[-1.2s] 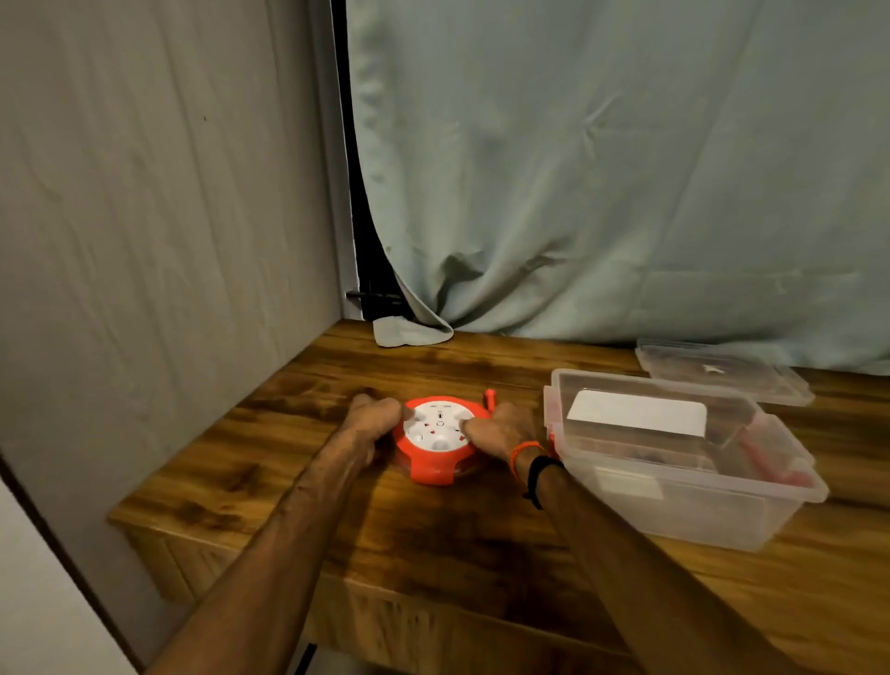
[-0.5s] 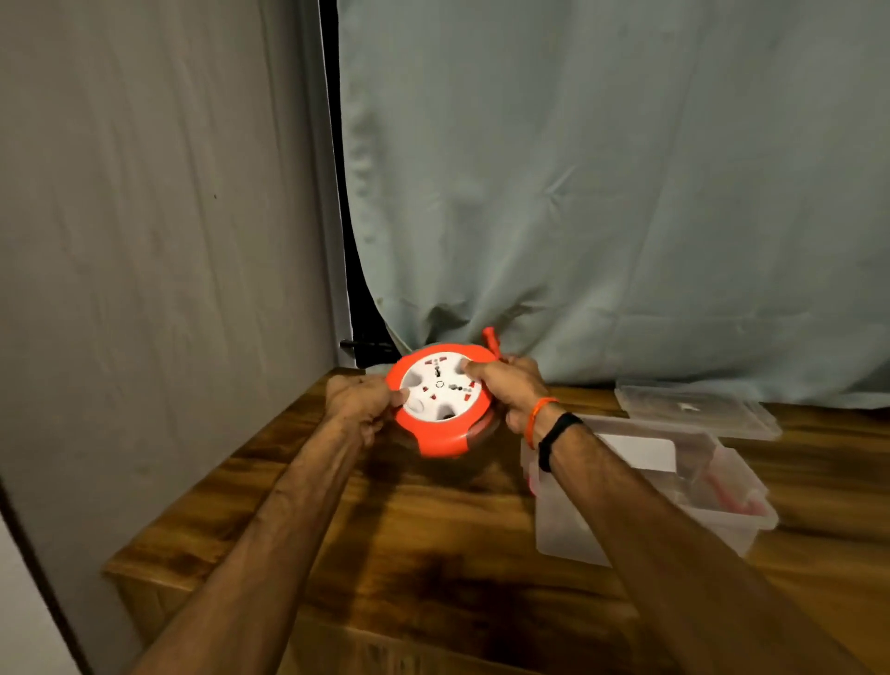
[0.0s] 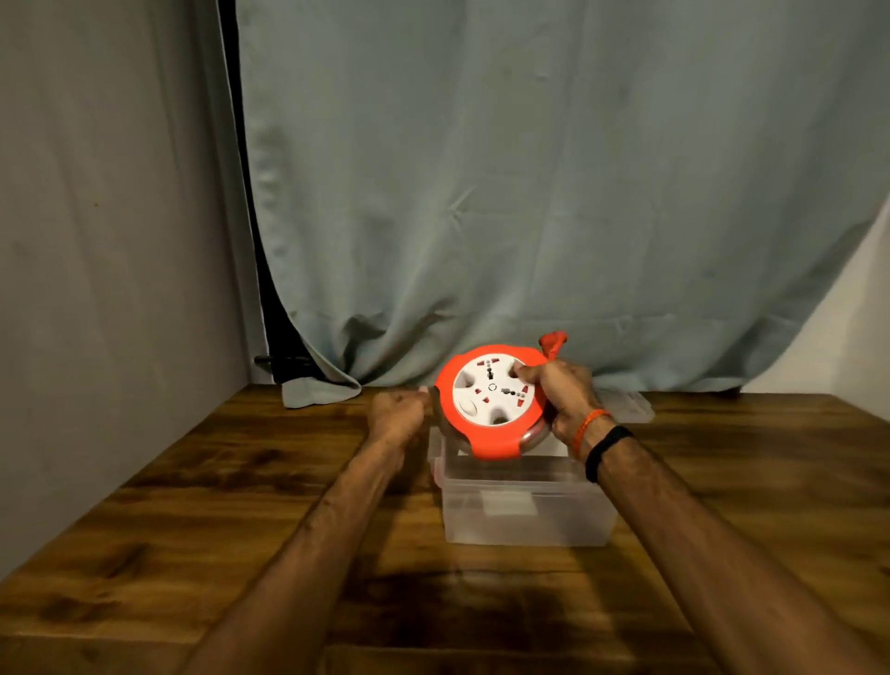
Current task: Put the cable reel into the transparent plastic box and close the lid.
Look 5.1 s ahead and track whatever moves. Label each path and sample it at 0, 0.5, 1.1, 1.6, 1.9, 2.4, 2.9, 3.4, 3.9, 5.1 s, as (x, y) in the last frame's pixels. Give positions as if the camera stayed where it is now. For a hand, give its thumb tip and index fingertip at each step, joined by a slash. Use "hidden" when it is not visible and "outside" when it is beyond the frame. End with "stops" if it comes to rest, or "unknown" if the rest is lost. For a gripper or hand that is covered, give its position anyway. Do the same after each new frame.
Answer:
orange and white cable reel: (492, 395) (502, 442) (506, 477) stops
transparent plastic lid: (615, 405) (615, 405) (615, 405) (615, 405) (615, 405) (615, 405) (587, 398) (572, 373) (514, 386) (531, 443)
left hand: (429, 391)/(428, 406) (443, 430)/(444, 441) (438, 437)/(443, 440) (441, 415)/(433, 416) (496, 370)/(481, 368) (549, 380)/(545, 381) (552, 388)/(540, 392) (512, 369)/(499, 362) (425, 392)/(408, 375) (450, 447)/(436, 432)
right hand: (510, 377)/(512, 369) (520, 424)/(519, 419) (540, 473)/(524, 460) (542, 445)/(550, 445) (581, 399)/(594, 398) (644, 393)/(653, 386) (635, 397)/(642, 399) (643, 372)/(644, 377) (597, 393)/(594, 385) (604, 427)/(603, 418)

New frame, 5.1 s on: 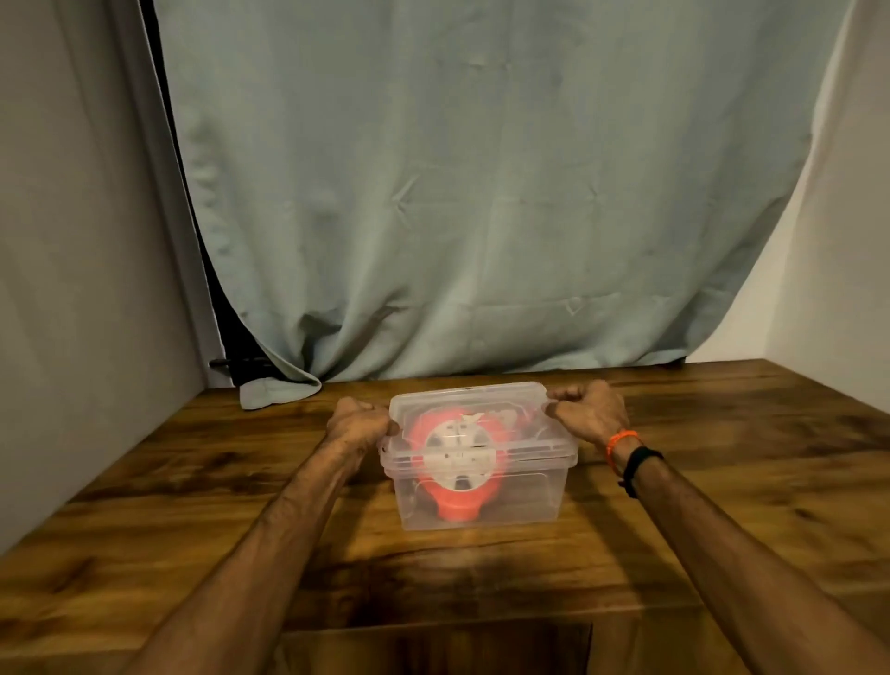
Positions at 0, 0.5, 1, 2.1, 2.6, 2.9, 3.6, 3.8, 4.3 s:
orange and white cable reel: (460, 458) (460, 458) (460, 458) (460, 458) (460, 458) (460, 458) (460, 421) (456, 396) (454, 375)
transparent plastic box: (480, 470) (480, 470) (480, 470) (480, 470) (480, 470) (477, 473) (466, 431) (461, 408) (460, 391)
transparent plastic lid: (477, 423) (477, 428) (476, 433) (474, 434) (475, 434) (478, 432) (465, 392) (460, 369) (458, 347)
left hand: (401, 434)/(388, 421) (395, 421)/(387, 415) (400, 412)/(397, 409) (408, 425)/(374, 421) (398, 414)/(386, 411) (450, 409)/(425, 401) (463, 409)/(455, 390) (458, 383)/(451, 370) (452, 363)/(448, 352)
right hand: (547, 403)/(546, 394) (544, 402)/(542, 402) (535, 409)/(538, 389) (543, 404)/(553, 416) (542, 408)/(551, 415) (515, 402)/(528, 391) (474, 407)/(473, 389) (468, 381)/(468, 368) (464, 357)/(462, 348)

